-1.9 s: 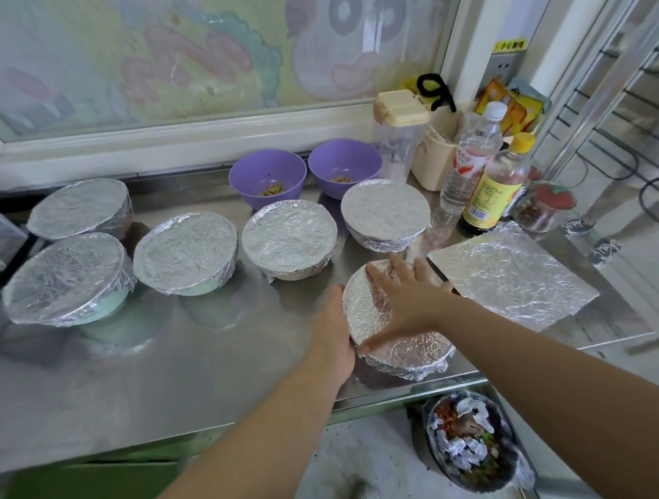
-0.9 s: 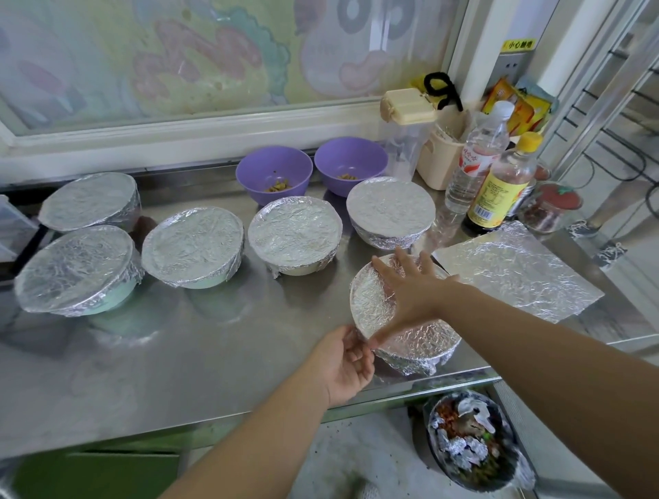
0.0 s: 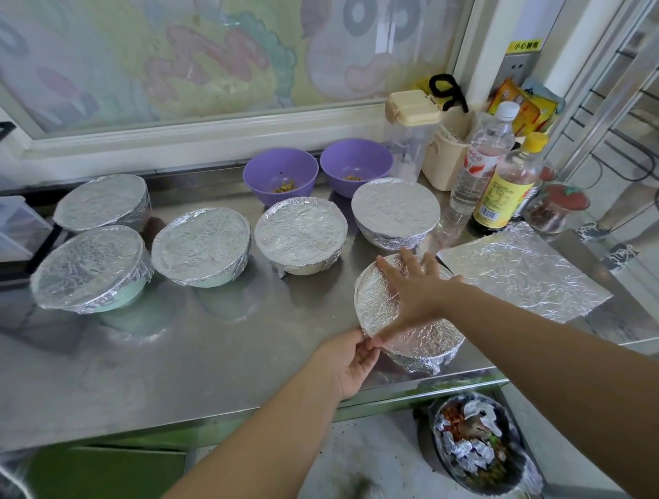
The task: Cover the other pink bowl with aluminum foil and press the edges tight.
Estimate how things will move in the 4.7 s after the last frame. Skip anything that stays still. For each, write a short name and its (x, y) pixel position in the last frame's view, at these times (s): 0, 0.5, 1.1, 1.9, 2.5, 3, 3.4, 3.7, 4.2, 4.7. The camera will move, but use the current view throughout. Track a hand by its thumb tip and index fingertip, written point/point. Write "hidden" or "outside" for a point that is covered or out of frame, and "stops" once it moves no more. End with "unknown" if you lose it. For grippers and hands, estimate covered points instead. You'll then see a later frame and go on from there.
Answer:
left hand: (369, 341)/(374, 338) (371, 347)/(373, 333) (368, 345)/(367, 344) (345, 317)/(350, 295) (348, 320)/(351, 314) (356, 314)/(362, 309) (356, 331)/(365, 312) (354, 325)/(353, 321) (365, 339)/(365, 310) (363, 323)/(367, 283)
right hand: (374, 350)/(377, 260) (372, 349)/(378, 261) (374, 348)/(378, 260) (375, 346)/(379, 254) (371, 345)/(379, 258) (371, 345)/(380, 259) (371, 346)/(380, 259) (371, 346)/(380, 259) (370, 345)/(380, 258) (362, 317)/(407, 256)

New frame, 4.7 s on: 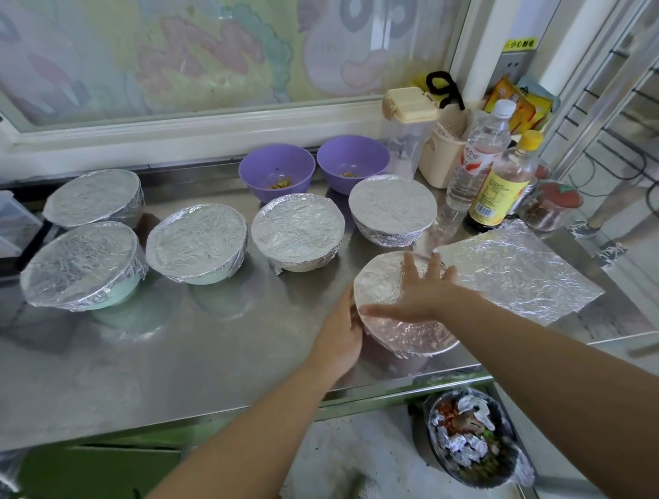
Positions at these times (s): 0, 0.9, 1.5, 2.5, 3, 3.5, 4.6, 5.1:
pink bowl: (409, 315) (407, 314) (406, 315) (404, 318) (405, 317) (403, 316) (397, 301) (396, 302)
aluminum foil cover: (408, 303) (407, 301) (406, 302) (404, 301) (405, 302) (403, 302) (396, 291) (395, 291)
left hand: (361, 320)/(365, 280) (362, 327)/(359, 327) (371, 339)/(372, 309) (366, 272)/(375, 273) (368, 341)/(378, 347) (365, 336)/(375, 336) (343, 281)/(364, 280) (359, 289)/(380, 288)
right hand: (361, 313)/(405, 253) (375, 344)/(375, 254) (374, 345)/(375, 254) (369, 340)/(397, 257) (372, 347)/(379, 258) (367, 343)/(383, 257) (371, 316)/(400, 244) (377, 275)/(412, 244)

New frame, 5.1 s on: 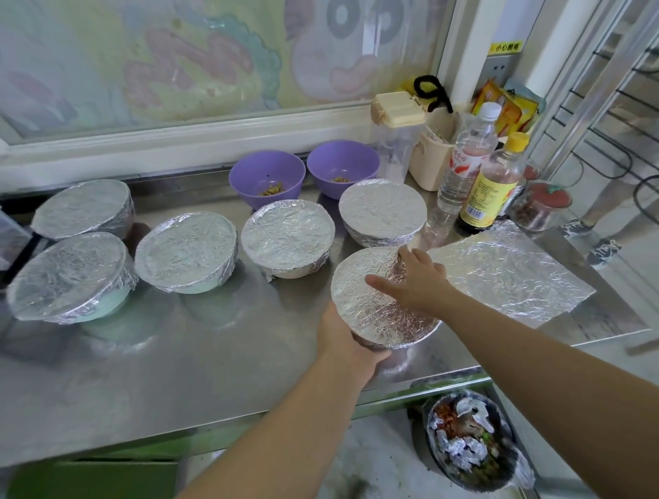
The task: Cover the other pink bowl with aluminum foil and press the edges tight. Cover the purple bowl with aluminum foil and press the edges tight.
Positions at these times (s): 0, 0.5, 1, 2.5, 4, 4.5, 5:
pink bowl: (387, 307) (384, 305) (383, 312) (382, 261) (179, 195) stops
aluminum foil cover: (386, 296) (385, 296) (383, 301) (382, 255) (177, 187) stops
left hand: (349, 295)/(370, 293) (336, 283)/(339, 277) (328, 290)/(333, 306) (328, 234)/(339, 226) (164, 185)/(163, 189) (246, 191)/(251, 199) (244, 194)/(242, 204)
right hand: (367, 281)/(403, 248) (430, 261)/(452, 260) (452, 286)/(437, 287) (439, 253)/(423, 250) (199, 170)/(220, 185) (290, 188)/(294, 191) (308, 187)/(308, 185)

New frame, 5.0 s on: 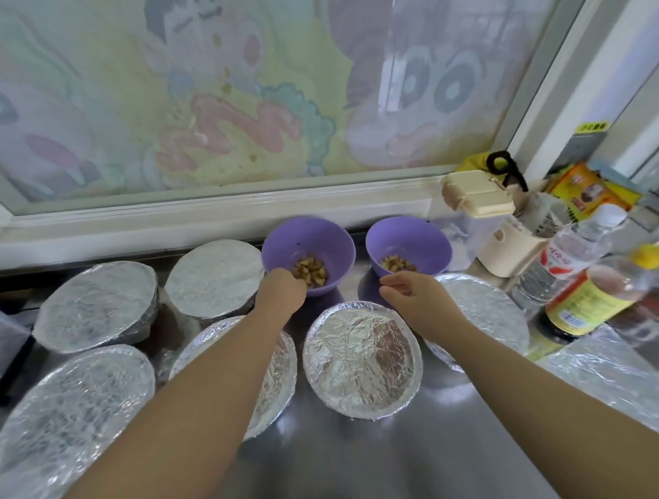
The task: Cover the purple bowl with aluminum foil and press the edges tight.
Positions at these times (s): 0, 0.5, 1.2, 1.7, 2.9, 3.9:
purple bowl: (309, 255) (446, 309) (518, 469) (534, 488) hidden hidden
aluminum foil sheet: (608, 376) (608, 376) (608, 376) (605, 381) (501, 448) (491, 459)
left hand: (294, 285)/(289, 292) (382, 321)/(395, 310) (452, 444)/(467, 434) (478, 444)/(478, 428) (480, 455)/(482, 438) outside/(518, 437)
right hand: (383, 291)/(379, 285) (552, 329)/(540, 321) (592, 465)/(586, 432) (620, 450)/(619, 456) (545, 485)/(536, 421) outside/(549, 422)

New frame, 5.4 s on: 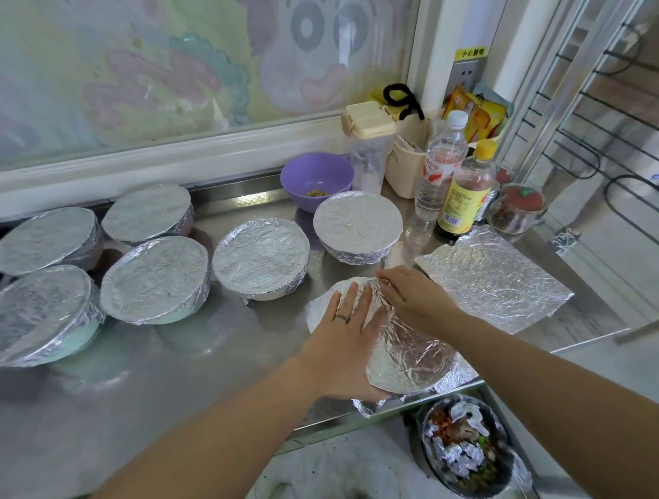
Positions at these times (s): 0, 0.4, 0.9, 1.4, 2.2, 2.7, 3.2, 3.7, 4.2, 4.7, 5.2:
left hand: (395, 399)/(384, 304) (394, 398)/(383, 304) (397, 399)/(384, 305) (399, 398)/(383, 305) (414, 389)/(380, 303) (415, 386)/(379, 303) (405, 354)/(377, 280) (406, 370)/(370, 288) (405, 369)/(370, 289) (397, 329)/(358, 279) (342, 293)/(353, 290)
right hand: (380, 287)/(375, 276) (380, 282)/(380, 288) (361, 281)/(361, 289) (360, 281)/(353, 286) (418, 265)/(412, 259) (424, 284)/(415, 275) (423, 291)/(421, 276) (428, 285)/(421, 279) (389, 270)/(385, 273) (419, 262)/(414, 256) (422, 287)/(410, 281)

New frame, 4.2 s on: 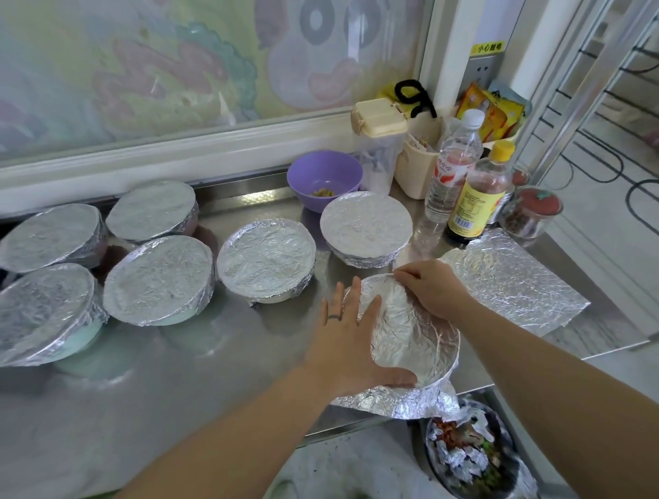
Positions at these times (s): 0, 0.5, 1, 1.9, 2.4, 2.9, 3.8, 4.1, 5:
aluminum foil sheet: (396, 339) (401, 340) (393, 342) (384, 345) (376, 344) (378, 346) (380, 345) (383, 347) (378, 338)
left hand: (413, 379)/(378, 294) (406, 337)/(366, 284) (349, 298)/(359, 294) (344, 290)/(359, 285) (329, 306)/(331, 285) (372, 311)/(380, 281) (365, 316)/(363, 283) (367, 319)/(362, 288) (351, 299)/(342, 275)
right hand: (397, 275)/(392, 277) (429, 268)/(423, 260) (431, 293)/(419, 286) (441, 334)/(426, 321) (412, 288)/(413, 272) (375, 316)/(393, 283) (420, 298)/(409, 297) (386, 287)/(391, 305) (421, 307)/(424, 291)

